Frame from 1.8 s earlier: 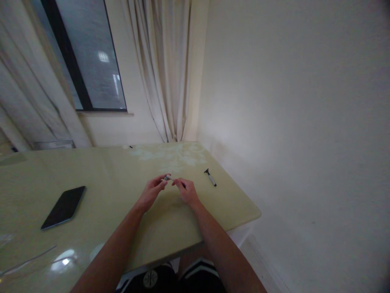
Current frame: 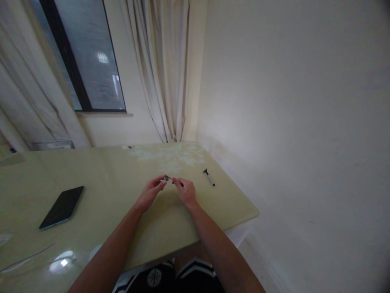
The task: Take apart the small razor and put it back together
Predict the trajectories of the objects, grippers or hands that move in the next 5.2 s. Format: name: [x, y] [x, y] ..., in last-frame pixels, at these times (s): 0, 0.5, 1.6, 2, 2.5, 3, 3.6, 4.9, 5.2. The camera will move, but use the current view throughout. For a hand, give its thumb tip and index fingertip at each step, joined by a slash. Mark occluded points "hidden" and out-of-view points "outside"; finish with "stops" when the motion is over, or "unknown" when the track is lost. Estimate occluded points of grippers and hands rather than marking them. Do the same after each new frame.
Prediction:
white toothbrush with dark bristles: [172, 180] [172, 180] [171, 181] [171, 182] [172, 183] [174, 181] [185, 170] [214, 178] [214, 177]
small razor blade cartridge: [164, 180] [164, 181] [163, 180] [163, 181] [164, 180] [165, 182] [166, 181] [195, 180] [195, 180]
left hand: [167, 182]/[169, 177] [167, 182]/[170, 179] [165, 182]/[167, 177] [166, 183]/[168, 177] [166, 182]/[169, 177] [168, 183]/[170, 179] [169, 183]/[170, 177] [198, 183]/[196, 180] [198, 182]/[196, 179]
right hand: [173, 179]/[170, 185] [172, 179]/[170, 186] [170, 179]/[168, 188] [171, 179]/[168, 188] [171, 179]/[168, 189] [173, 178]/[171, 188] [186, 169]/[180, 175] [215, 178]/[211, 177] [214, 178]/[210, 178]

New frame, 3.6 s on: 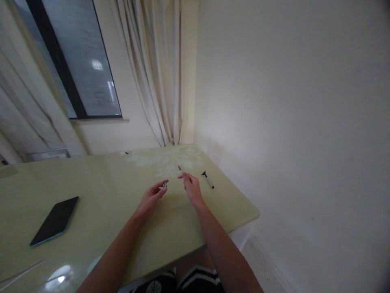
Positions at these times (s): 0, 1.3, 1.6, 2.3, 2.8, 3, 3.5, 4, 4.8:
white toothbrush with dark bristles: [183, 173] [213, 179] [213, 179] [207, 178] stops
small razor blade cartridge: [164, 186] [194, 183] stops
small razor blade cartridge: [204, 173] [204, 173] [205, 173] [197, 177] stops
left hand: [167, 187]/[168, 181] [197, 185]/[195, 182] stops
right hand: [184, 172]/[178, 178] [214, 179]/[210, 178] [213, 180]/[209, 180] [206, 181]/[208, 183] [204, 184]/[208, 185] [204, 184]/[209, 186] [203, 183]/[208, 187] [210, 181]/[210, 181] [211, 180]/[210, 178]

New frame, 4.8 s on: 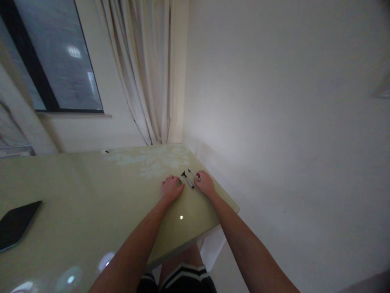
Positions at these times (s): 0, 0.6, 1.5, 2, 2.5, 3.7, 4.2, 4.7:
black and silver razor handle: [188, 181] [187, 178] [148, 188] [146, 187] [158, 180] [165, 179] [189, 173] hidden
white toothbrush with dark bristles: [195, 177] [192, 174] [197, 178] [157, 181] [152, 184] stops
small razor blade cartridge: [180, 181] [139, 191] [129, 190] hidden hidden hidden [128, 192] [129, 192]
small razor blade cartridge: [183, 173] [183, 173] [142, 181] [140, 180] [153, 172] [146, 185] [182, 179] [180, 179]
left hand: [183, 183]/[180, 179] [143, 191]/[141, 189] [132, 191]/[132, 188] [151, 189]/[145, 195] [152, 192]/[150, 196] [150, 189]/[151, 180] [183, 183]/[179, 175] [130, 193]/[128, 189]
right hand: [196, 178]/[196, 176] [189, 179]/[192, 180] [180, 174]/[183, 171] [161, 185]/[159, 183] [151, 178]/[150, 182] [169, 166]/[159, 175] [194, 169]/[186, 174] unknown

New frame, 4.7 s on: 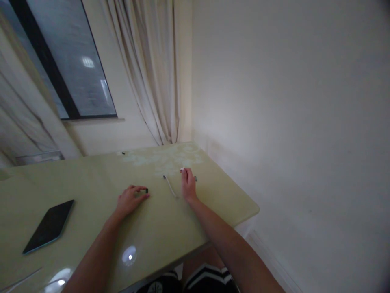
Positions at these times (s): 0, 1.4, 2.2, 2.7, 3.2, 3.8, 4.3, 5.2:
small razor blade cartridge: [146, 191] [161, 190] [163, 185] [166, 188] [165, 189] [166, 191] [162, 183] [163, 183]
left hand: [147, 192]/[145, 188] [161, 183]/[164, 194] [162, 188]/[166, 186] [166, 192]/[168, 183] [167, 193]/[169, 184] [169, 195]/[170, 186] [164, 188]/[164, 180] [163, 189]/[161, 179]

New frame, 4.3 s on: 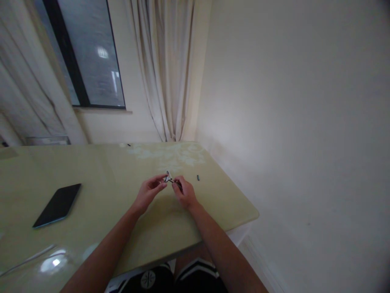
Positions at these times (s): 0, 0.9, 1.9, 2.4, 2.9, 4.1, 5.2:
black and silver razor handle: [175, 183] [175, 183] [173, 186] [182, 174] [208, 174] [208, 179] [208, 179]
white toothbrush with dark bristles: [171, 177] [171, 177] [171, 177] [171, 177] [174, 181] hidden [181, 185]
small razor blade cartridge: [166, 179] [167, 179] [165, 181] [176, 169] [204, 170] stops
small razor blade cartridge: [198, 177] [198, 177] [198, 177] [198, 177] [198, 177] [176, 183] [175, 181]
left hand: [167, 184]/[168, 176] [166, 184]/[165, 175] [165, 181]/[164, 180] [166, 183]/[163, 173] [176, 185]/[169, 191] [178, 185]/[176, 181] [173, 180]/[172, 180]
right hand: [172, 185]/[171, 183] [173, 182]/[169, 184] [171, 183]/[167, 186] [183, 174]/[180, 174] [207, 175]/[207, 175] [199, 170]/[192, 173] [176, 180]/[178, 182]

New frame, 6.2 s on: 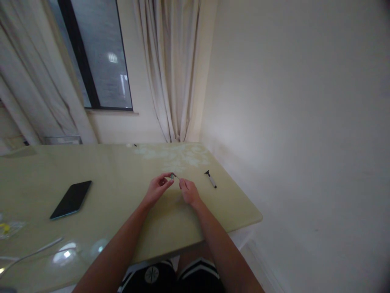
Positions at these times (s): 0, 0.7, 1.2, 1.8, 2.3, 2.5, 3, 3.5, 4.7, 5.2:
white toothbrush with dark bristles: [180, 180] [178, 182] [179, 180] [176, 183] [177, 184] [180, 180] [178, 180] [176, 183] [218, 174] [218, 176]
small razor blade cartridge: [171, 178] [169, 178] [170, 178] [169, 178] [169, 179] [170, 180] [169, 179] [169, 179] [193, 183] [199, 177]
left hand: [173, 180]/[173, 174] [173, 180]/[173, 174] [173, 180]/[173, 173] [173, 180]/[173, 174] [173, 181]/[173, 174] [174, 181]/[174, 174] [173, 181]/[173, 174] [173, 181]/[173, 174] [194, 187]/[194, 181] [201, 182]/[198, 176]
right hand: [180, 179]/[179, 189] [179, 180]/[178, 187] [179, 180]/[179, 186] [178, 181]/[178, 187] [178, 182]/[177, 187] [180, 180]/[179, 185] [179, 181]/[178, 187] [178, 181]/[178, 187] [220, 178]/[218, 175] [217, 178]/[217, 176]

